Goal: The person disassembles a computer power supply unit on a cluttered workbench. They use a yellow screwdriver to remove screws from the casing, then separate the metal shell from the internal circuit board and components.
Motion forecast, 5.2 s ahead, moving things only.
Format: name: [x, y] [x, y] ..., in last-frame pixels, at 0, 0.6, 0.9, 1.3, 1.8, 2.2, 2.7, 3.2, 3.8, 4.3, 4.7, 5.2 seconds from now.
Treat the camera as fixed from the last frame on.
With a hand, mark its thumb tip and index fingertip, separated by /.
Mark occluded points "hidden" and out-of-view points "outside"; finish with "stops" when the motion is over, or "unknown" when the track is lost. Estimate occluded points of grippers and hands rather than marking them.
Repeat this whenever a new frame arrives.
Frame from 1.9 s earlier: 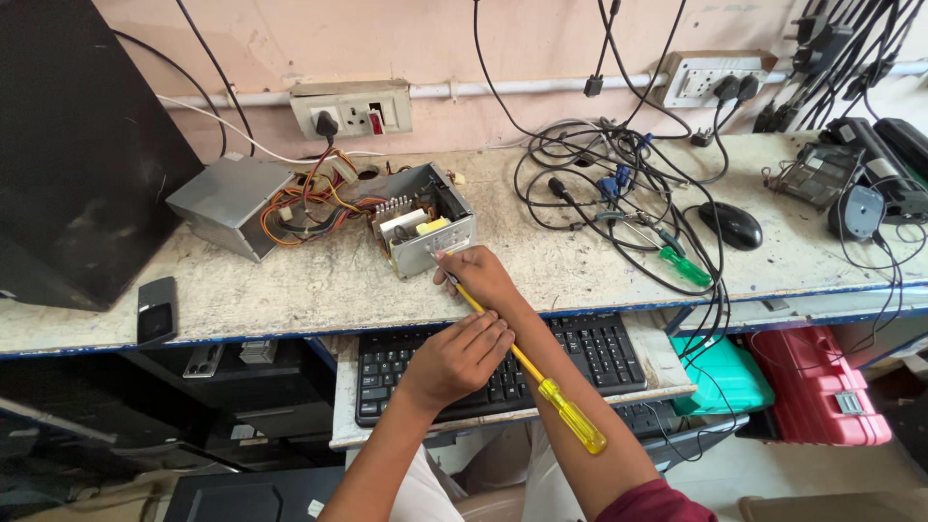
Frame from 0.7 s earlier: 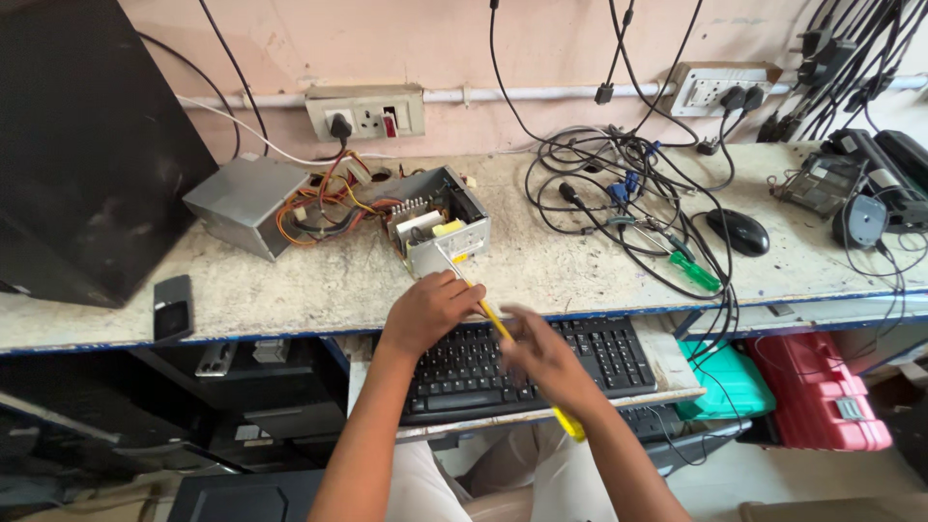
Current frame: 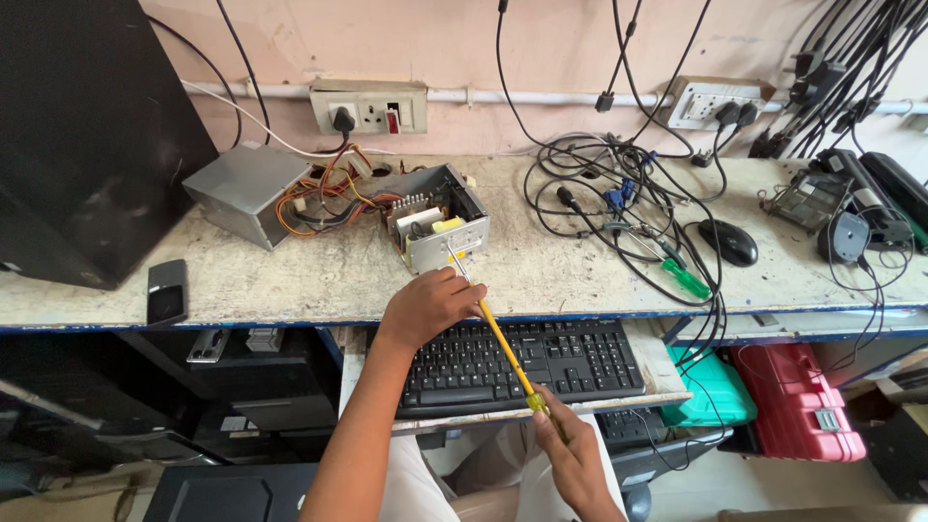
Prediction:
yellow screwdriver: [512, 358] [509, 355] [517, 355] [511, 350] [507, 355] [514, 345] [528, 343] [524, 344] [527, 340] [523, 340] [514, 346] [517, 346]
left hand: [478, 315]/[479, 294] [477, 313]/[478, 291] [468, 291]/[445, 243] [417, 247]/[414, 227] [420, 249]/[418, 238] [421, 247]/[419, 239] [430, 253]/[427, 241] [431, 252]/[428, 242] [431, 253]/[428, 242] [431, 252]/[428, 241] [447, 257]/[433, 217] [447, 261]/[441, 227]
right hand: [538, 418]/[534, 390] [540, 411]/[532, 388] [567, 395]/[526, 392] [544, 401]/[532, 384] [550, 400]/[519, 395] [541, 404]/[546, 376] [559, 399]/[564, 374] [549, 398]/[563, 378] [551, 396]/[566, 377] [546, 395]/[564, 379] [547, 392]/[546, 386] [555, 387]/[545, 398]

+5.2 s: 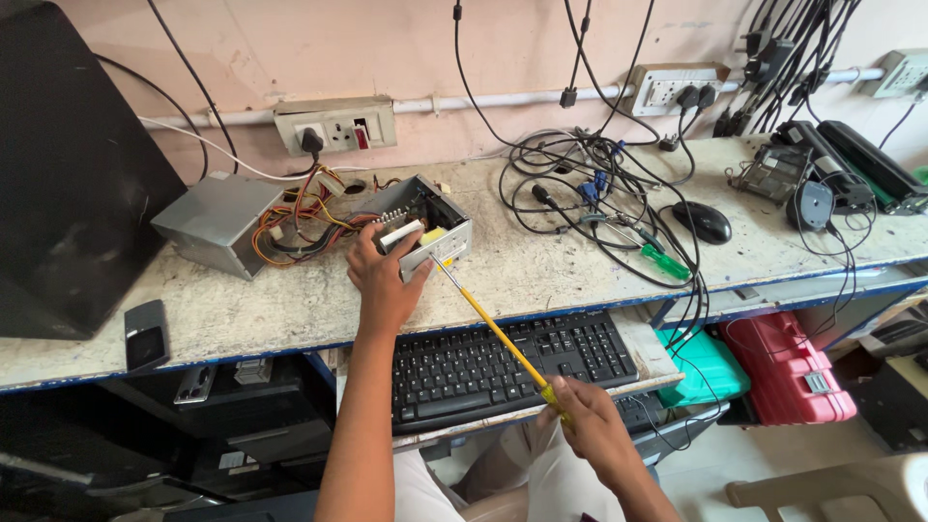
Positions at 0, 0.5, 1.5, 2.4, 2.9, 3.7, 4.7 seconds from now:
right hand: [553, 383]/[544, 395] [549, 386]/[566, 369] [546, 397]/[564, 368] [548, 399]/[558, 376] [548, 398]/[559, 375] [546, 398]/[545, 386] [543, 393]/[559, 369]

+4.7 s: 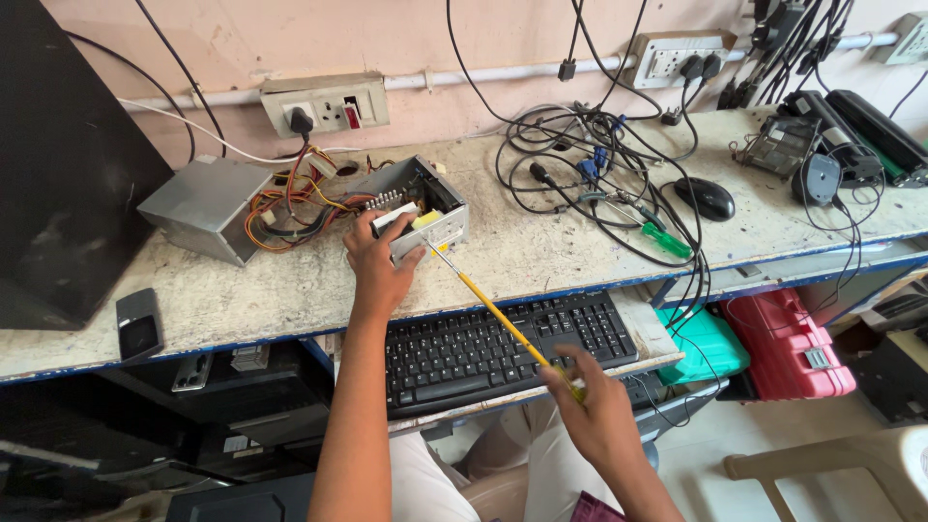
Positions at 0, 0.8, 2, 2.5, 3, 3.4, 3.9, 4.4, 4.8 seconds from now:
yellow screwdriver: [509, 326] [548, 315] [510, 324] [510, 331] [509, 327] [512, 327] [512, 328] [507, 329] [518, 327]
right hand: [542, 375]/[558, 351] [578, 363]/[591, 349] [549, 373]/[557, 357] [552, 376]/[551, 367] [551, 376]/[561, 348] [551, 377]/[562, 359] [551, 374]/[565, 354] [550, 373]/[553, 357] [562, 374]/[571, 358]

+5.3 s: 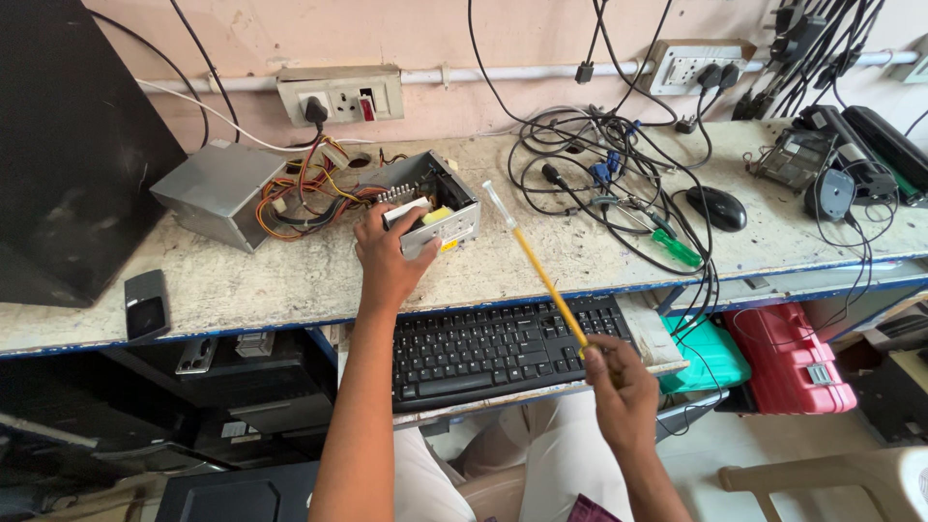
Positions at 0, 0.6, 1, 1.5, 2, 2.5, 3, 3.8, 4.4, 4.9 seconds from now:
yellow screwdriver: [552, 293] [556, 279] [534, 193] [539, 195] stops
open power supply unit with wires: [428, 203] [429, 203] [426, 205] [422, 204] [416, 203] [417, 202] [417, 202] [417, 203] [406, 209] [409, 204]
left hand: [437, 248]/[423, 215] [440, 261]/[425, 219] [427, 250]/[416, 215] [414, 244]/[402, 227] [406, 239]/[393, 225] [404, 237]/[391, 223] [406, 238]/[394, 226] [406, 239]/[394, 227] [398, 245]/[387, 236] [400, 241]/[387, 230]
right hand: [590, 351]/[590, 339] [592, 334]/[599, 324] [563, 216]/[564, 200] [576, 211]/[585, 202] [593, 202]/[594, 200] [412, 335]/[407, 281] [436, 307]/[453, 252] [450, 287]/[487, 226] [538, 288]/[536, 233] [567, 271]/[572, 224]

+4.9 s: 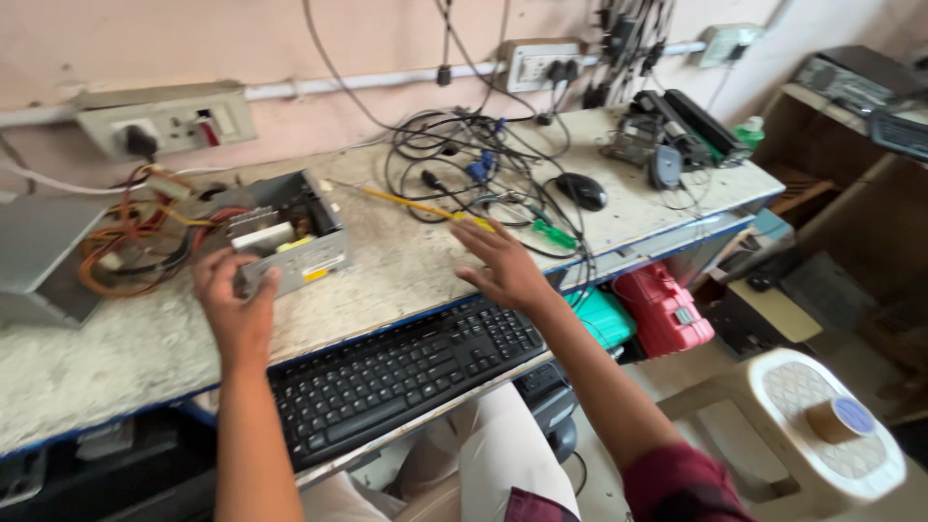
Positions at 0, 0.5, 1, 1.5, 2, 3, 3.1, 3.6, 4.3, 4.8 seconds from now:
open power supply unit with wires: [278, 233] [284, 234] [286, 233] [286, 231] [312, 228] [295, 223] [294, 220] [291, 219] [284, 223] [283, 222]
left hand: [276, 276]/[257, 266] [279, 273]/[260, 263] [281, 270]/[263, 262] [239, 256]/[220, 242] [276, 269]/[273, 260] [253, 253]/[256, 266] [252, 254]/[257, 265] [273, 263]/[263, 264] [269, 270]/[256, 256] [270, 267]/[257, 255]
right hand: [458, 275]/[455, 227] [444, 297]/[451, 249] [420, 285]/[419, 238] [329, 276]/[348, 211] [320, 278]/[373, 187] [327, 302]/[324, 227] [331, 302]/[317, 237] [329, 302]/[314, 242] [331, 296]/[307, 276] [332, 295]/[307, 275]

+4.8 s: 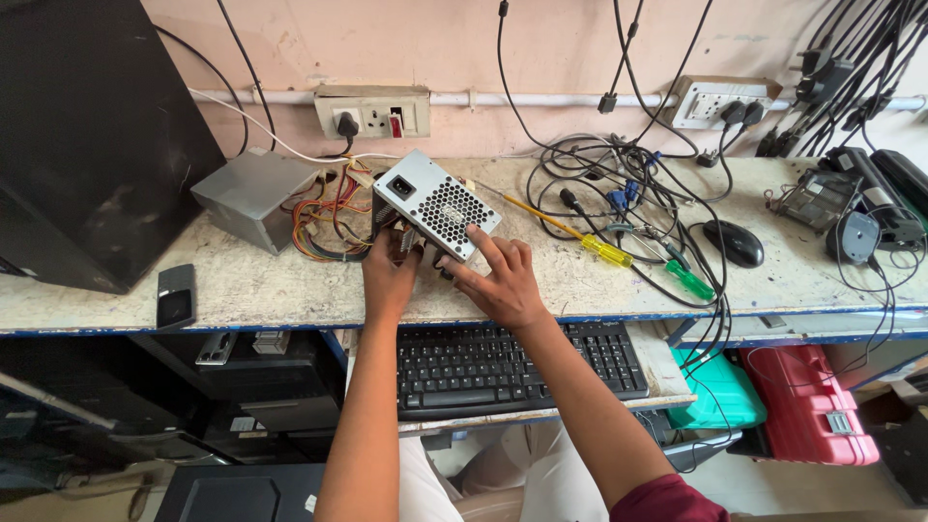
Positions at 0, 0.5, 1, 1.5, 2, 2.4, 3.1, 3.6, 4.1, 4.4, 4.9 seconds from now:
open power supply unit with wires: [435, 213] [443, 215] [442, 226] [446, 230] [444, 228] [456, 230] [462, 232] [460, 228] [462, 229] [456, 228] [460, 216]
left hand: [414, 249]/[407, 236] [417, 248]/[410, 245] [421, 245]/[415, 245] [425, 247]/[416, 249] [421, 245]/[414, 247] [422, 254]/[414, 238] [464, 286]/[429, 219] [468, 283]/[436, 228] [417, 254]/[385, 221] [407, 252]/[361, 230] [435, 238]/[414, 233]
right hand: [457, 285]/[444, 262] [456, 290]/[452, 251] [450, 294]/[479, 231] [447, 298]/[485, 225] [445, 299]/[476, 230] [450, 280]/[494, 222] [460, 269]/[508, 216] [454, 279]/[506, 224] [462, 270]/[511, 221] [454, 282]/[508, 226] [455, 284]/[511, 231]

